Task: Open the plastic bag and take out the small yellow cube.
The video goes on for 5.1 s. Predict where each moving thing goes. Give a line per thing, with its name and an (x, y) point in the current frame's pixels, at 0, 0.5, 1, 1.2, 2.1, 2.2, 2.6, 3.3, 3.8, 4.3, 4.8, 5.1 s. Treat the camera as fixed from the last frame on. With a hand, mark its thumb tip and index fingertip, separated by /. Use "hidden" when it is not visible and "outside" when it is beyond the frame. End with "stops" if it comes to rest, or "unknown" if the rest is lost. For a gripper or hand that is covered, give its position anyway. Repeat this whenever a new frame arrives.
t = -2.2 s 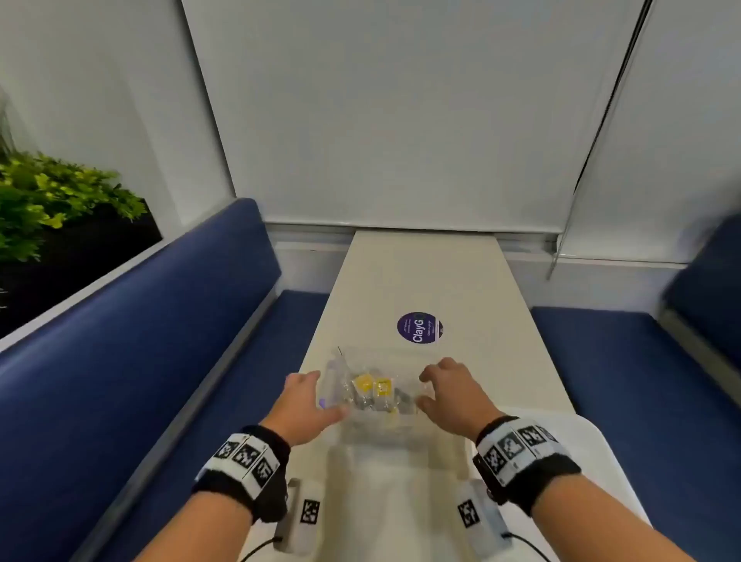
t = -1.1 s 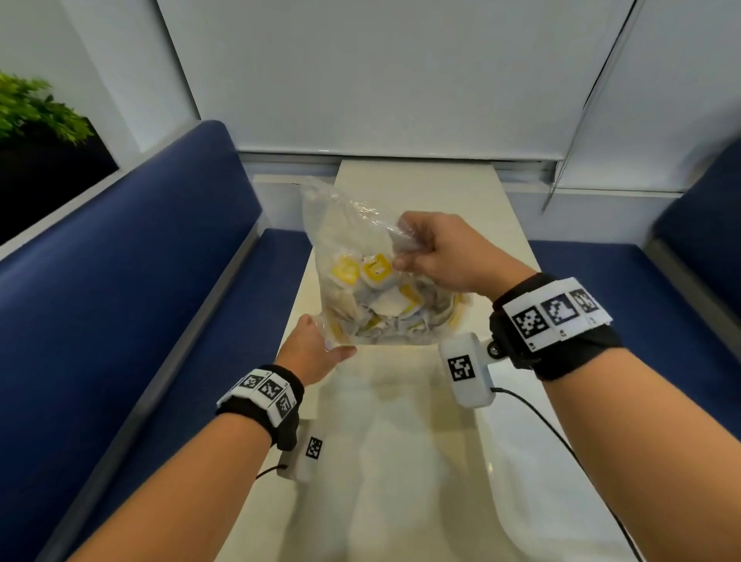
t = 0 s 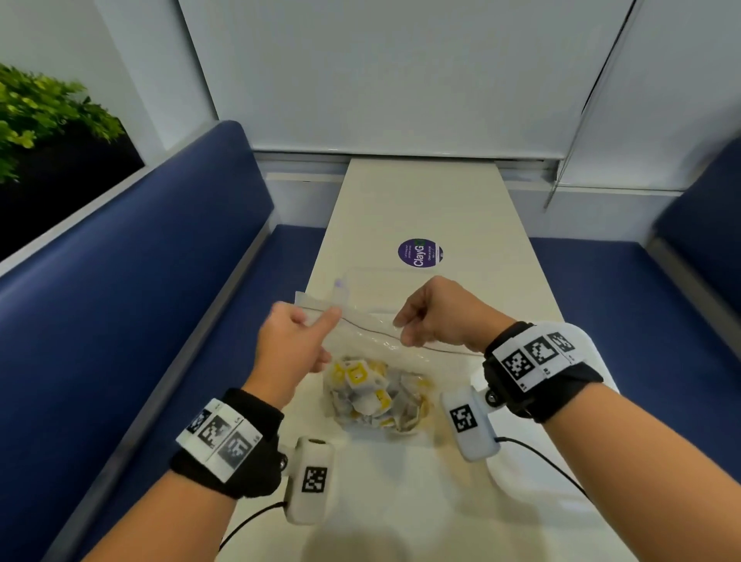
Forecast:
clear plastic zip bag of yellow cubes: (375, 377) (388, 394) (400, 372) (393, 373) (385, 378) (384, 378) (385, 383) (379, 385) (382, 388) stops
left hand: (336, 309)/(314, 321) (387, 339)/(386, 355) (350, 401)/(335, 398) (380, 351)/(325, 283) (310, 348)/(336, 343) (323, 354)/(339, 348) (364, 406)/(349, 388) (322, 363)/(334, 369) (310, 364)/(329, 359) (320, 370)/(338, 376) (321, 396)/(332, 391) (320, 370)/(325, 365)
right hand: (408, 342)/(397, 330) (389, 349)/(399, 347) (435, 270)/(445, 266) (395, 307)/(404, 297) (412, 380)/(411, 348) (418, 366)/(427, 358) (422, 348)/(421, 345) (428, 345)/(422, 352) (414, 368)/(410, 368) (425, 378)/(424, 376) (428, 366)/(415, 359) (432, 372)/(421, 369)

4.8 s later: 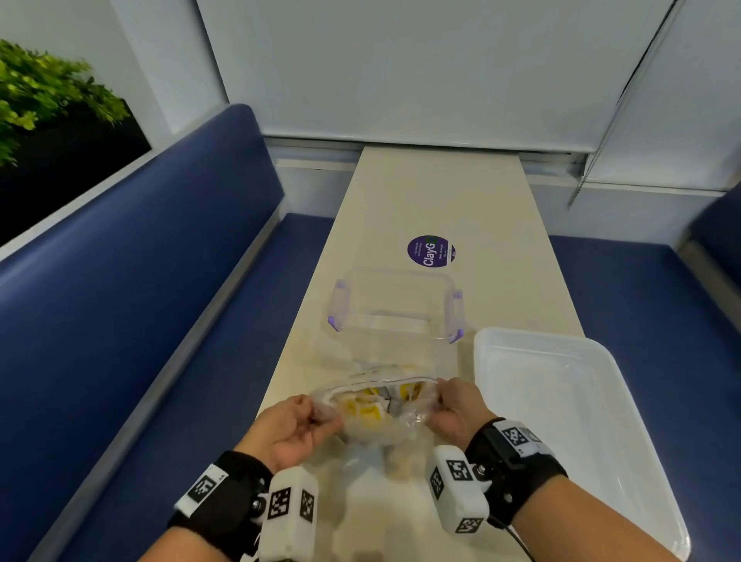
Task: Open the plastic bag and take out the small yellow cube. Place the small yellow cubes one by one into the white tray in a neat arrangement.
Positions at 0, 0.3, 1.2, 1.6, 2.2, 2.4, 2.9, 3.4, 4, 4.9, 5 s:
clear plastic zip bag of yellow cubes: (376, 409) (377, 405) (374, 398) (375, 390) (384, 393) (382, 389) (371, 391) stops
bunch of small yellow cubes: hidden hidden hidden hidden hidden hidden (375, 376) (420, 372) (500, 368) (498, 379) (495, 382)
small yellow cube: hidden hidden hidden hidden hidden hidden hidden hidden (519, 343) (515, 361) (528, 354)
left hand: (314, 406)/(325, 403) (315, 378)/(320, 373) (318, 365)/(337, 360) (334, 403)/(327, 357) (336, 422)/(331, 366) (340, 419)/(333, 363) (357, 353)/(367, 319) (446, 368)/(446, 357) (510, 349)/(505, 337) (518, 369)/(518, 353) (515, 371)/(514, 357)
right hand: (431, 379)/(417, 370) (434, 386)/(423, 382) (424, 372)/(410, 361) (352, 415)/(355, 387) (357, 415)/(347, 410) (365, 416)/(369, 426) (382, 394)/(385, 393) (422, 339)/(434, 328) (516, 342)/(545, 355) (525, 356)/(536, 356) (526, 344)/(533, 345)

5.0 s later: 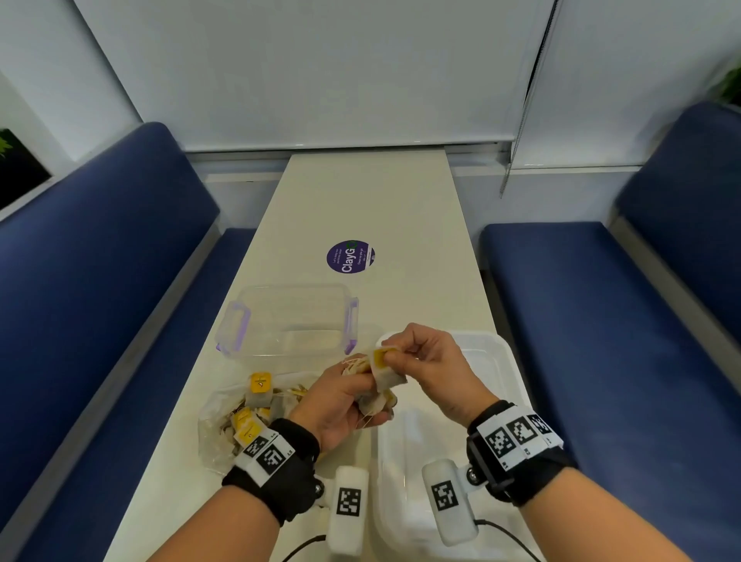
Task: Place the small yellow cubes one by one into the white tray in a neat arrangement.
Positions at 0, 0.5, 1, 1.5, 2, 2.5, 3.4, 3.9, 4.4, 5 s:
bunch of small yellow cubes: (370, 394) (343, 397) (337, 393) (345, 396) (361, 398) (358, 407) (354, 383) (357, 385) (352, 384) (362, 398)
small yellow cube: (386, 365) (406, 347) (393, 350) (395, 349) hidden hidden hidden (395, 349) stops
small yellow cube: hidden hidden hidden (339, 367) (351, 368) (366, 351) (360, 346) (370, 331) (398, 378) (389, 395)
left hand: (387, 380)/(392, 365) (360, 377)/(357, 376) (355, 379)/(352, 378) (353, 374)/(358, 373) (374, 381)/(379, 367) (381, 384)/(376, 380) (374, 359)/(372, 352) (379, 381)/(371, 369) (370, 380)/(373, 350) (389, 386)/(392, 383)
right hand: (384, 354)/(389, 356) (407, 347)/(413, 347) (399, 359)/(399, 355) (388, 361)/(399, 357) (356, 367)/(353, 360) (373, 332)/(370, 334) (362, 341)/(368, 328) (374, 328)/(378, 331) (387, 373)/(395, 364) (386, 389)/(394, 385)

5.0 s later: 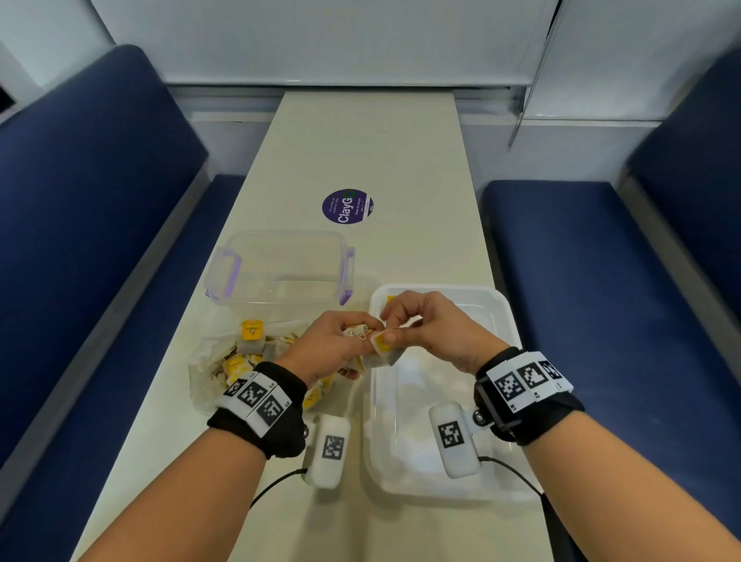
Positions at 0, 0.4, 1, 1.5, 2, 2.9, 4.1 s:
bunch of small yellow cubes: (357, 348) (360, 352) (339, 350) (346, 346) (347, 344) (345, 344) (340, 353)
small yellow cube: (384, 345) (392, 315) (389, 312) (390, 312) (389, 312) (388, 306) (388, 306)
small yellow cube: hidden hidden hidden (353, 331) (352, 327) (383, 348) (387, 319)
left hand: (385, 336)/(388, 333) (380, 338)/(383, 339) (363, 333)/(365, 333) (363, 338)/(367, 322) (362, 333)/(356, 328) (365, 321)/(365, 327) (363, 329)/(363, 336)
right hand: (381, 339)/(390, 335) (387, 306)/(400, 298) (396, 323)/(393, 316) (402, 321)/(397, 315) (393, 320)/(403, 310) (381, 344)/(383, 338) (397, 325)/(402, 307)

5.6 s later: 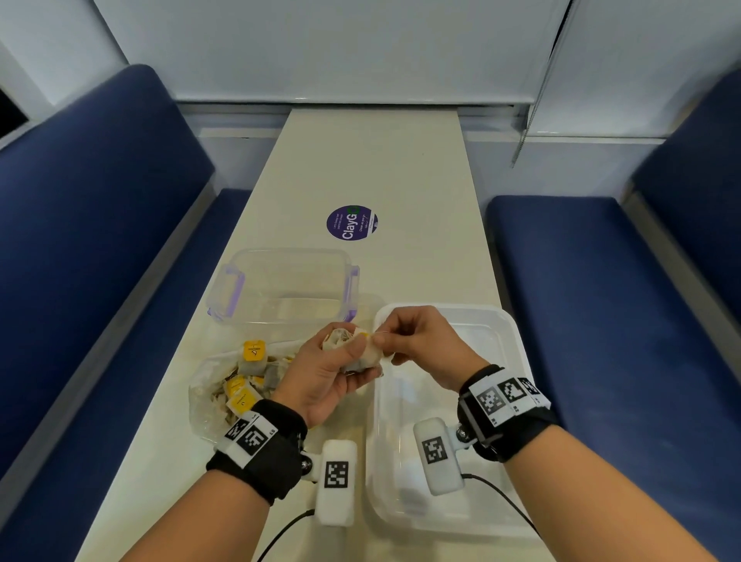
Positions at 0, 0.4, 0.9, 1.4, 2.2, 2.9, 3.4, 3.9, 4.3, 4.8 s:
bunch of small yellow cubes: (347, 350) (354, 352) (332, 345) (360, 364) (354, 364) (353, 369) (345, 368) (349, 369) (353, 362) (353, 355)
small yellow cube: (368, 345) (371, 339) (388, 344) (393, 341) (396, 366) (398, 335) (392, 344) stops
small yellow cube: hidden hidden (342, 348) (369, 375) (358, 368) (358, 374) (349, 373) (355, 372) (358, 363) (360, 355)
left hand: (365, 338)/(362, 331) (370, 338)/(365, 338) (350, 333)/(341, 332) (392, 353)/(383, 348) (375, 338)/(372, 348) (373, 345)/(373, 352) (364, 344)/(365, 352) (369, 344)/(368, 352) (367, 342)/(367, 342) (363, 353)/(367, 339)
right hand: (372, 337)/(380, 342) (370, 353)/(376, 331) (403, 336)/(390, 328) (386, 339)/(383, 339) (398, 362)/(390, 360) (401, 329)/(407, 327) (397, 348)/(399, 340) (395, 356)/(396, 342) (389, 355)/(399, 347) (390, 365)/(404, 351)

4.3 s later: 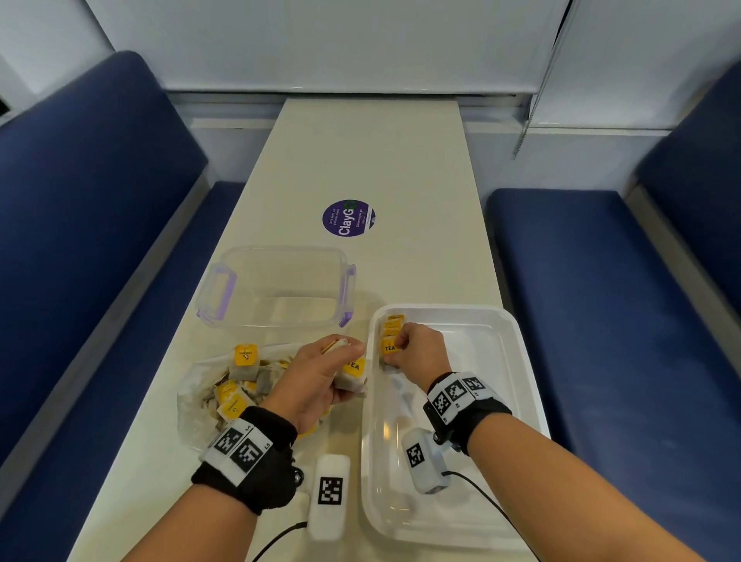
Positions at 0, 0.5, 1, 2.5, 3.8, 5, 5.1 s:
small yellow cube: (354, 369) (357, 360) (356, 354) (383, 354) (388, 345) hidden hidden
left hand: (364, 346)/(364, 347) (359, 358)/(363, 343) (357, 354)/(359, 341) (392, 357)/(381, 363) (364, 342)/(361, 346) (359, 342)/(362, 329) (358, 345)/(359, 335)
right hand: (387, 358)/(397, 348) (388, 368)/(403, 353) (380, 336)/(397, 346) (379, 362)/(376, 348) (390, 356)/(393, 350) (369, 364)/(376, 362) (378, 352)/(385, 351)

